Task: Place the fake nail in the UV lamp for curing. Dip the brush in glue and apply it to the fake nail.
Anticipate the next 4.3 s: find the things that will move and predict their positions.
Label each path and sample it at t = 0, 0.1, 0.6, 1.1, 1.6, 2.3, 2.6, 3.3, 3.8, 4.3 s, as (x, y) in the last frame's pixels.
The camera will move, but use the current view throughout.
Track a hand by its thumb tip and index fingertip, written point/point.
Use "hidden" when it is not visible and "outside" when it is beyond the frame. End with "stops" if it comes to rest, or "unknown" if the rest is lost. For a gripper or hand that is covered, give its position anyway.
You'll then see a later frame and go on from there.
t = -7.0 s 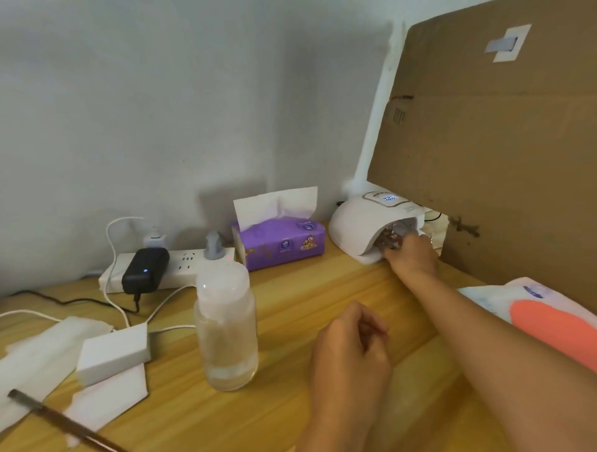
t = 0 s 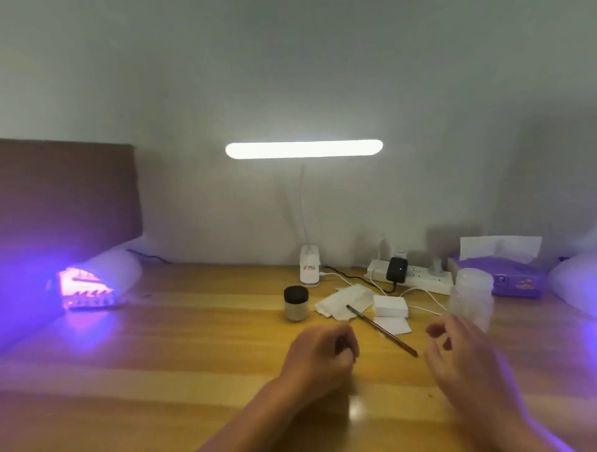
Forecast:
wooden rack of fake nails: (91, 304) (91, 304) (91, 304) (122, 314) (161, 328) (342, 332) (331, 334) stops
thin brown nail brush: (383, 331) (383, 331) (383, 331) (383, 331) (388, 312) (394, 320) (399, 315) (393, 320) (380, 286) (393, 282)
small frosted glue jar: (297, 308) (297, 308) (297, 308) (297, 308) (297, 308) (297, 308) (297, 308) (294, 308) (332, 328) (349, 334)
black jar lid: (296, 294) (296, 294) (296, 294) (296, 294) (296, 294) (296, 294) (296, 294) (295, 292) (349, 329) (366, 327)
left hand: (344, 353)/(358, 359) (266, 338)/(277, 338) unknown
right hand: (426, 347)/(423, 334) (399, 333)/(398, 317) unknown

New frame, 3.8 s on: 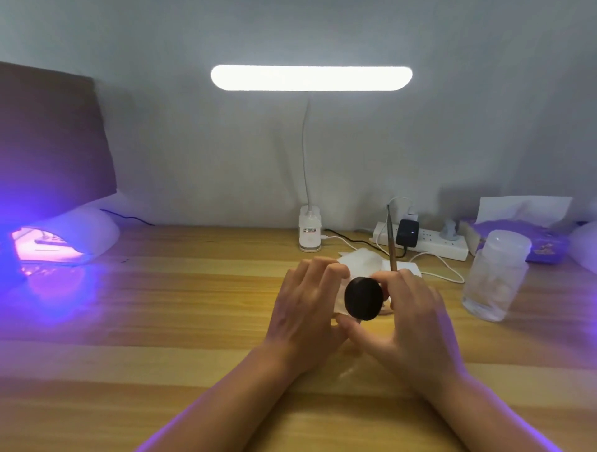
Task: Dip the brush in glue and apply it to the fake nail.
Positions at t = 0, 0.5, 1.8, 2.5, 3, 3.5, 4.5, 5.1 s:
thin brown nail brush: (392, 250) (408, 245) (406, 251) (401, 258) (434, 266) (402, 298) (378, 309) (411, 311)
small frosted glue jar: (343, 297) (363, 303) (366, 301) (365, 304) (329, 276) (338, 279) (343, 282) (291, 264)
black jar lid: (364, 298) (386, 296) (391, 296) (392, 298) (416, 307) hidden hidden hidden
left hand: (354, 312)/(344, 275) (383, 320)/(370, 277) (381, 317)/(370, 282) (381, 321)/(364, 282) (349, 291)/(322, 262) (358, 296)/(330, 263) (361, 300)/(333, 263) (307, 264)/(280, 251)
right hand: (341, 316)/(365, 284) (367, 300)/(382, 282) (371, 299)/(384, 286) (380, 304)/(379, 282) (403, 310)/(416, 293) (389, 285)/(383, 257) (367, 311)/(368, 299) (379, 284)/(394, 288)

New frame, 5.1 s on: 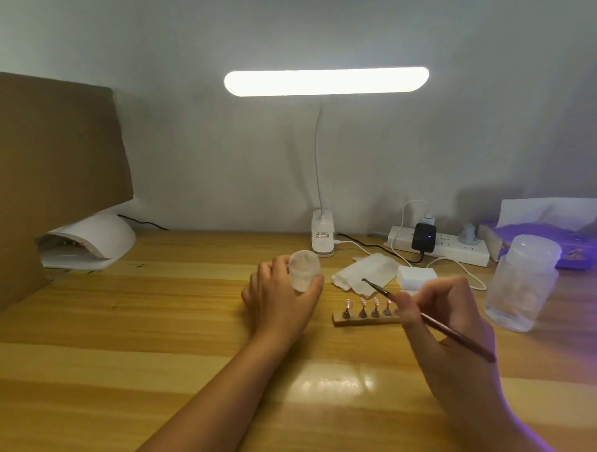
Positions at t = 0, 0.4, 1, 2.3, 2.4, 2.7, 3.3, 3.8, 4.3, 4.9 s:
thin brown nail brush: (430, 321) (443, 322) (455, 322) (448, 324) (443, 326) (453, 322) (441, 329) (441, 330) (449, 325) (444, 331)
small frosted glue jar: (304, 270) (298, 278) stops
fake nail on small metal stand: (347, 309) (347, 309) (345, 307) (370, 327) stops
left hand: (321, 271)/(293, 257) (314, 280)/(291, 251) (354, 311)/(349, 306) (372, 331)/(373, 329) (370, 331)/(370, 328) (372, 331)/(370, 327) (369, 333)/(367, 328) (369, 332)/(366, 326) (370, 329)/(367, 323) (369, 330)/(367, 322)
right hand: (397, 293)/(413, 297) (394, 304)/(388, 305) (400, 293)/(393, 299) (385, 302)/(394, 316) (379, 306)/(389, 318) (387, 310)/(400, 319) (376, 312)/(390, 319) (377, 317)/(392, 322) (385, 320)/(398, 323) (377, 313)/(389, 320)

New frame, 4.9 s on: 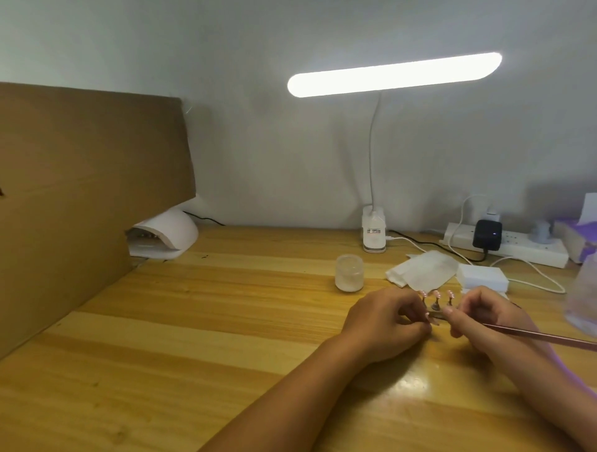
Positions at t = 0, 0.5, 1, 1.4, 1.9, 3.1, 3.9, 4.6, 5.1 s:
thin brown nail brush: (518, 332) (517, 333) (525, 330) (521, 330) (512, 335) (532, 322) (522, 327) (519, 337) (516, 340)
right hand: (440, 309)/(453, 317) (439, 316)/(455, 322) (445, 308)/(459, 315) (441, 305)/(453, 312) (435, 313)/(449, 318) (452, 294)/(452, 305) (446, 300)/(459, 313) (439, 316)/(454, 321) (434, 311)/(446, 314)

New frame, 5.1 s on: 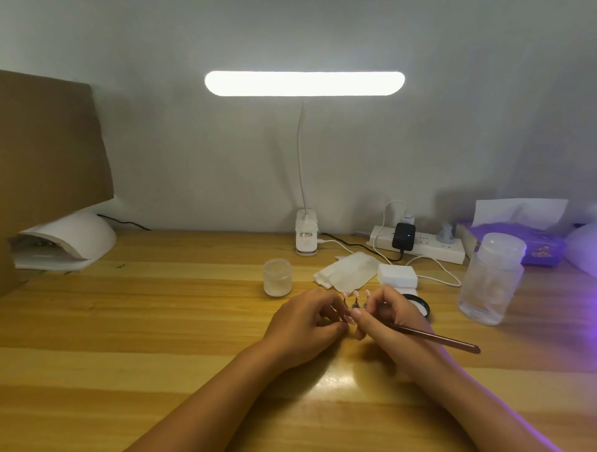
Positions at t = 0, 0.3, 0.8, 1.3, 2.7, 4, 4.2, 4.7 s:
thin brown nail brush: (416, 333) (421, 327) (421, 318) (420, 319) (419, 326) (414, 327) (424, 318) (417, 323)
right hand: (350, 312)/(361, 313) (359, 311)/(370, 314) (369, 299)/(380, 311) (365, 302)/(376, 313) (363, 310)/(368, 315) (355, 309)/(368, 317) (366, 313)/(378, 319) (358, 304)/(370, 312)

